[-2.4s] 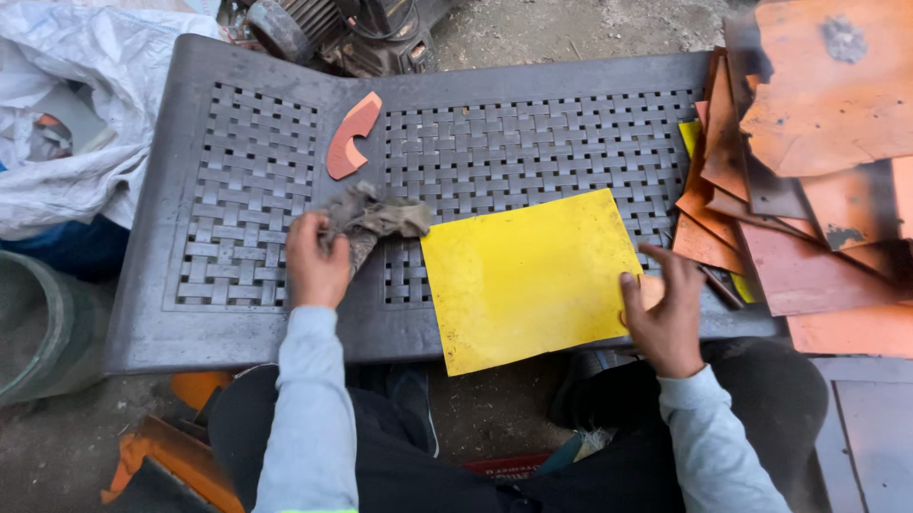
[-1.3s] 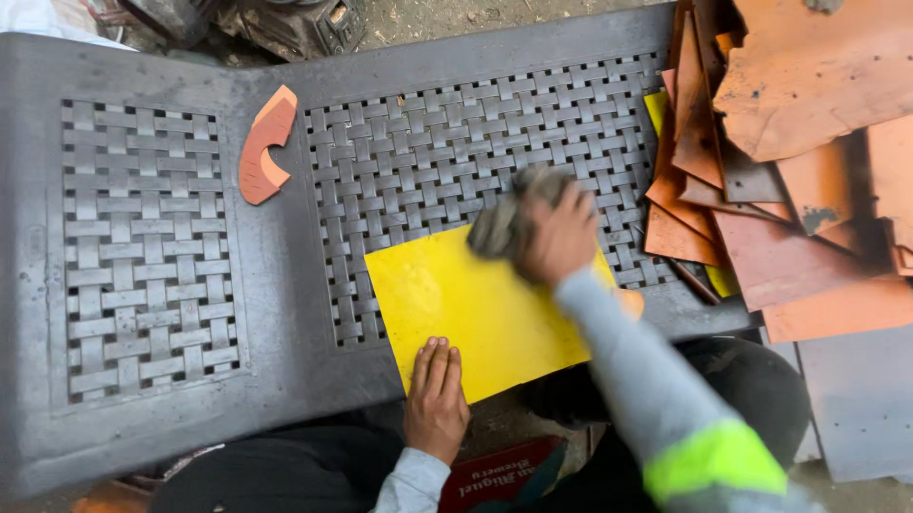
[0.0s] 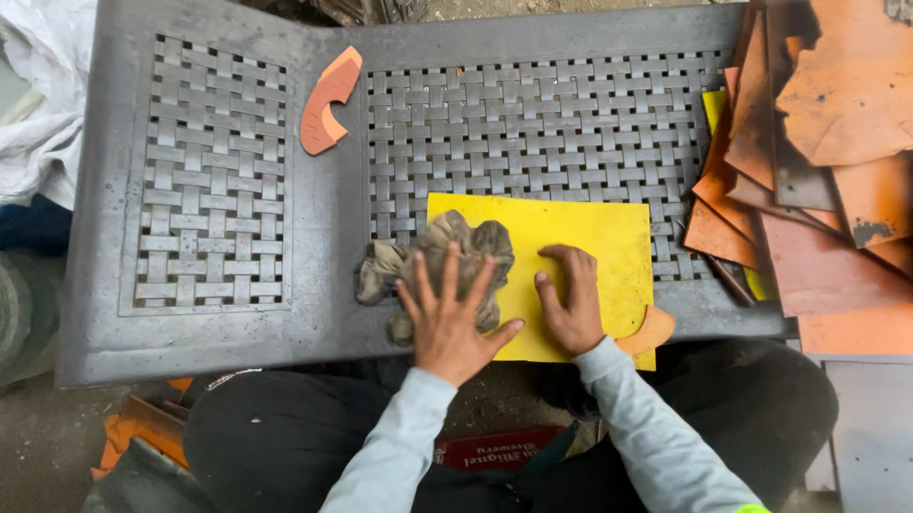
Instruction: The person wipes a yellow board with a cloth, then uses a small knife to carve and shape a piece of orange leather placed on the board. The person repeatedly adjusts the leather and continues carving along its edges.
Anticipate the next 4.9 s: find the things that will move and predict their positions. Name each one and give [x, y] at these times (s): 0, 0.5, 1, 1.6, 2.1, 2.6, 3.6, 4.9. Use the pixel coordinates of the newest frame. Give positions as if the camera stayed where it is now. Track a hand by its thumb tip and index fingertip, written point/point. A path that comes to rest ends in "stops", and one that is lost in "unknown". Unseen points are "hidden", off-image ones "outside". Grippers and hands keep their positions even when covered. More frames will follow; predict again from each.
yellow rectangular board: [539, 279] [530, 262] [536, 283] [541, 321] [532, 306] [476, 298] [467, 281] [467, 287]
dirty gray cloth: [435, 268] [412, 161] [412, 325] [492, 371] [576, 329] [513, 319] [513, 208] [415, 358]
left hand: [514, 324]/[481, 265] [473, 180]/[461, 157] [465, 372]/[460, 340] [471, 362]/[473, 328] [499, 322]/[491, 280] [443, 334]/[433, 294] [423, 322]/[425, 281] [397, 390]/[404, 395]
right hand: [537, 276]/[542, 249] [516, 292]/[527, 265] [515, 293]/[526, 266] [531, 336]/[532, 288] [564, 354]/[575, 305] [502, 353]/[490, 317] [480, 226]/[483, 197] [415, 408]/[387, 372]

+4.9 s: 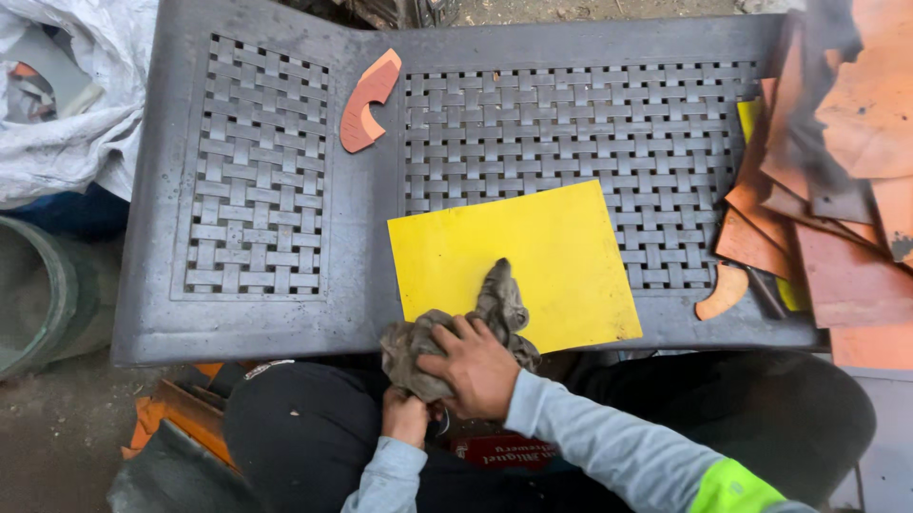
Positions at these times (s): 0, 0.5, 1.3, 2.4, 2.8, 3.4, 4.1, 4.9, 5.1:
yellow rectangular board: [514, 274] [516, 285] [522, 275] [522, 275] [522, 275] [522, 275] [521, 270] [595, 312] [597, 314]
dirty gray cloth: [459, 339] [431, 243] [647, 147] stops
small curved orange piece: [725, 292] [725, 292] [725, 292] [725, 292] [725, 292] [725, 292] [705, 306] [509, 299] [505, 302]
wooden-handled carving tool: [765, 292] [765, 292] [765, 292] [765, 292] [765, 292] [726, 307] [689, 321] [521, 264] [544, 244]
left hand: [429, 376]/[436, 381] [427, 377]/[432, 385] [461, 384]/[476, 381] [636, 384]/[606, 303] [523, 378]/[527, 374] [560, 322]/[575, 333] [409, 274]/[400, 247] [482, 333]/[469, 298] [472, 313]/[462, 291]
right hand: [453, 391]/[428, 354] [408, 286]/[398, 248] [565, 246]/[605, 186] [660, 328]/[575, 291] [797, 272]/[789, 257] [727, 278]/[740, 257] [703, 327]/[715, 303] [513, 274]/[520, 264] [541, 272]/[542, 262]

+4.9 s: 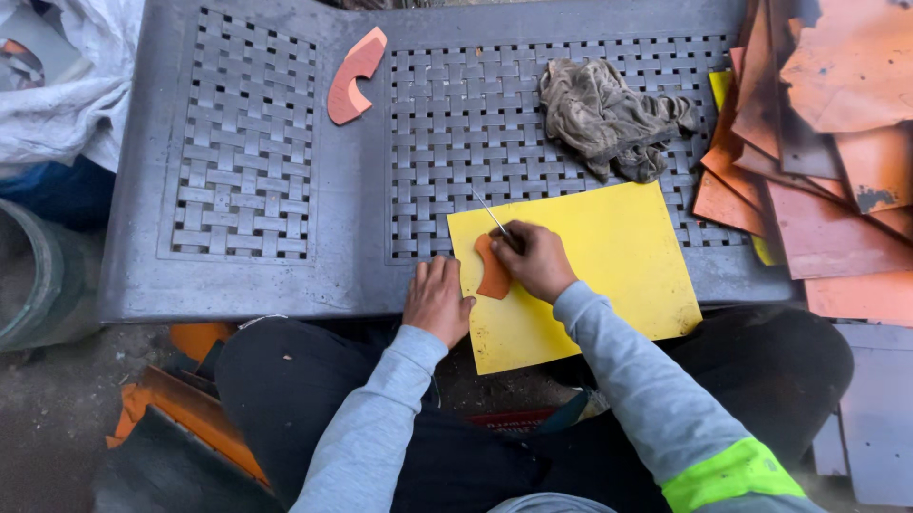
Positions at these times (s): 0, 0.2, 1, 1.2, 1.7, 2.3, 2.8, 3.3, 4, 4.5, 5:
dirty gray cloth: [611, 118] [611, 118] [599, 104] [594, 99] [537, 176] [626, 144] [550, 201] [607, 154] [663, 128] stops
small curved orange piece: [492, 268] [489, 272] [487, 273] [479, 254] [506, 251] [543, 247] [554, 265] [564, 283] [484, 270] [486, 242] [479, 233]
wooden-handled carving tool: [502, 231] [524, 210] [613, 126] [583, 122] hidden hidden hidden hidden [549, 251] [514, 219] [650, 167]
left hand: [468, 304]/[454, 271] [457, 283]/[448, 264] [462, 287]/[465, 263] [479, 271]/[480, 257] [497, 163]/[538, 156] [522, 213]/[546, 204] [523, 187]/[562, 175] [544, 235]/[579, 226] [480, 238]/[487, 229] [426, 227]/[423, 221] [415, 231]/[411, 212]
right hand: [495, 242]/[501, 233] [521, 237]/[522, 229] [607, 141]/[620, 98] [588, 137]/[616, 88] [563, 213]/[580, 174] [664, 137]/[674, 123] [571, 214]/[579, 178] [653, 130]/[694, 111] [513, 274]/[501, 240] [498, 235]/[503, 233] [638, 172]/[625, 142]

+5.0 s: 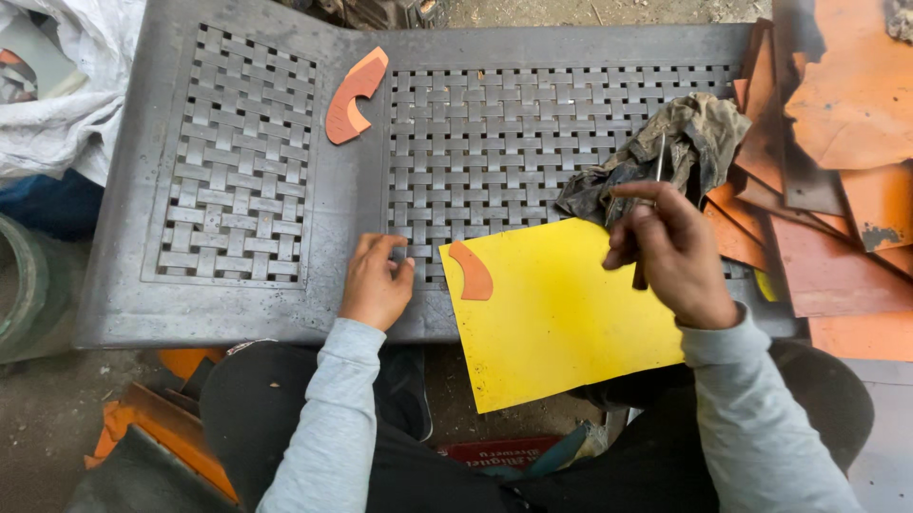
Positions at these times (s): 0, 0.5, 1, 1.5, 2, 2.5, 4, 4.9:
small curved orange piece: [472, 271] [472, 271] [462, 264] stops
wooden-handled carving tool: [651, 221] [607, 259] [489, 299] [478, 297] stops
left hand: [410, 262]/[406, 243] [427, 252]/[426, 235] [428, 259]/[440, 230] [430, 253]/[444, 227] [434, 253]/[450, 228] [436, 253]/[451, 225] [437, 249]/[447, 232] [439, 246]/[448, 232]
right hand: [637, 216]/[625, 184] [571, 241]/[561, 242] [470, 300]/[469, 267] [462, 296]/[464, 272] stops

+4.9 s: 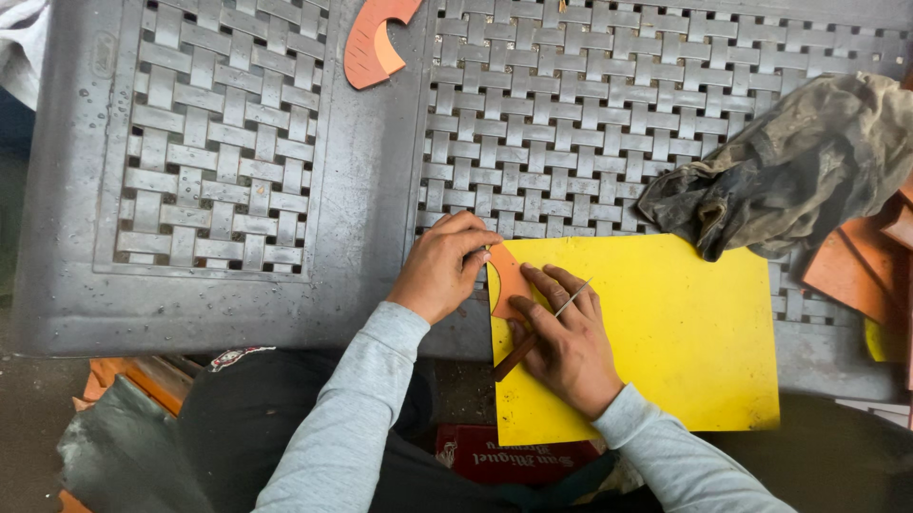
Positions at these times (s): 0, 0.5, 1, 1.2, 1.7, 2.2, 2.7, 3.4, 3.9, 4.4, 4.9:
wooden-handled carving tool: [531, 338] [531, 340] [530, 340] [530, 339] [529, 339] [532, 337] [534, 337] [533, 337] [545, 342] [584, 252] [579, 258]
left hand: [487, 257]/[500, 241] [484, 257]/[499, 239] [487, 260]/[498, 240] [486, 260]/[497, 242] [483, 291]/[500, 248] [468, 294]/[495, 257] [467, 279]/[487, 239] [493, 306]/[508, 268] [503, 311]/[508, 265] [502, 311]/[503, 272] [502, 308]/[504, 273]
right hand: [515, 325]/[516, 300] [514, 328]/[517, 301] [514, 329]/[517, 302] [515, 329]/[516, 302] [516, 329]/[518, 301] [516, 329]/[518, 301] [517, 330]/[519, 300] [519, 333]/[520, 302] [528, 329]/[530, 287] [556, 247]/[551, 245] [553, 247]/[546, 252]

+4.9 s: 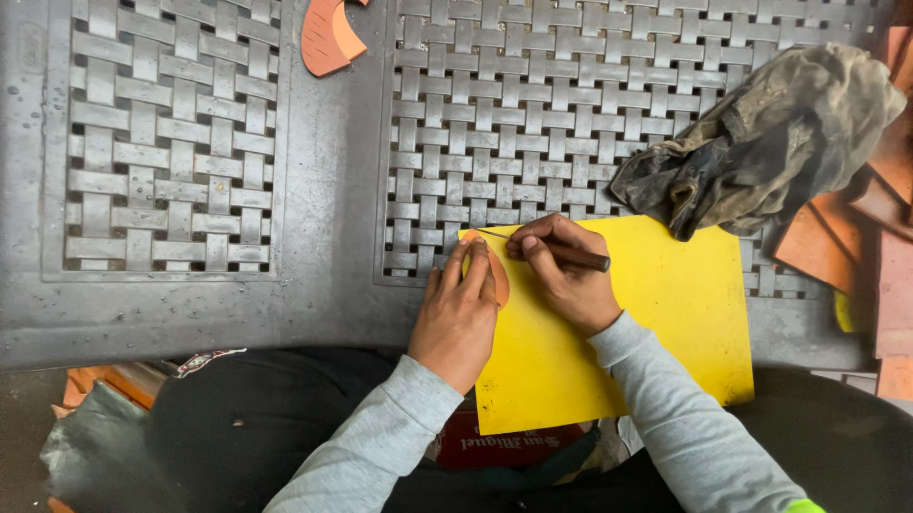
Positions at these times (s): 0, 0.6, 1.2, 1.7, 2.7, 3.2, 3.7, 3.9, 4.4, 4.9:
small curved orange piece: [492, 269] [497, 274] [501, 277] [502, 278] [503, 279] [504, 278] [505, 276] [507, 280] [477, 266] [478, 283]
wooden-handled carving tool: [556, 249] [556, 244] [542, 249] [569, 298] [559, 367] [549, 354] [569, 352] [644, 335] [548, 197] [473, 227]
left hand: [480, 303]/[481, 267] [495, 308]/[485, 260] [499, 306]/[491, 253] [502, 304]/[492, 261] [495, 298]/[488, 275] [497, 297]/[487, 273] [493, 294]/[489, 270] [486, 286]/[492, 264] [518, 291]/[497, 260] [528, 288]/[512, 248]
right hand: [530, 239]/[523, 244] [519, 232]/[529, 247] [514, 241]/[524, 252] [538, 283]/[553, 302] [528, 345]/[534, 354] [514, 334]/[522, 342] [548, 328]/[560, 346] [608, 297]/[604, 304] [515, 208]/[526, 207] [449, 248]/[477, 240]

